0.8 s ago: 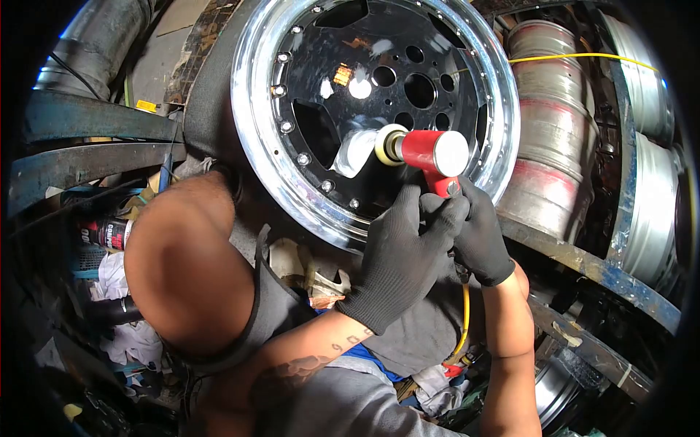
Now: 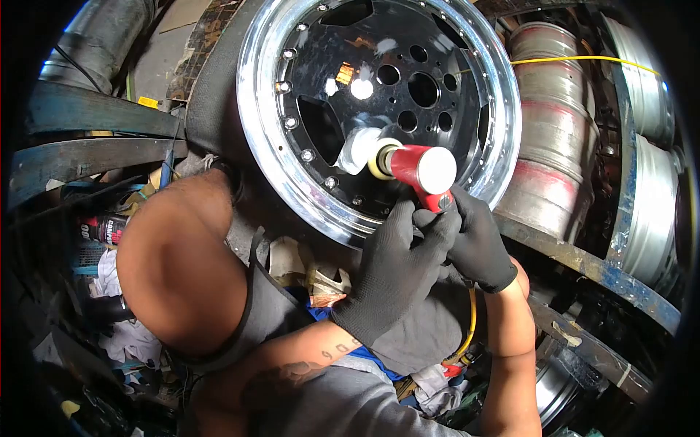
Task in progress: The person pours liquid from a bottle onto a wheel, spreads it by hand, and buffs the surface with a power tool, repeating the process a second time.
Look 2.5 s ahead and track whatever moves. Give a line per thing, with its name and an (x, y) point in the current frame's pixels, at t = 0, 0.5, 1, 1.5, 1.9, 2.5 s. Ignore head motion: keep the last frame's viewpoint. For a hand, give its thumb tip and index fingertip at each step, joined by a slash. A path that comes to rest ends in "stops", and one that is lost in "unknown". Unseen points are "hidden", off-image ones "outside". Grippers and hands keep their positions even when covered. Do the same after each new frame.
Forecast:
red pneumatic polisher: (419, 167) (413, 184) (428, 167) (425, 169) (433, 151) (420, 152)
left hand: (455, 217)/(438, 226) (451, 225)/(441, 232) (457, 216)/(440, 224) (452, 212)/(439, 232) (458, 201)/(440, 210) (455, 200)/(435, 213)
right hand: (419, 223)/(423, 200) (418, 229)/(426, 208) (427, 217)/(432, 196) (428, 219)/(435, 201) (437, 202)/(441, 186) (424, 204)/(424, 187)

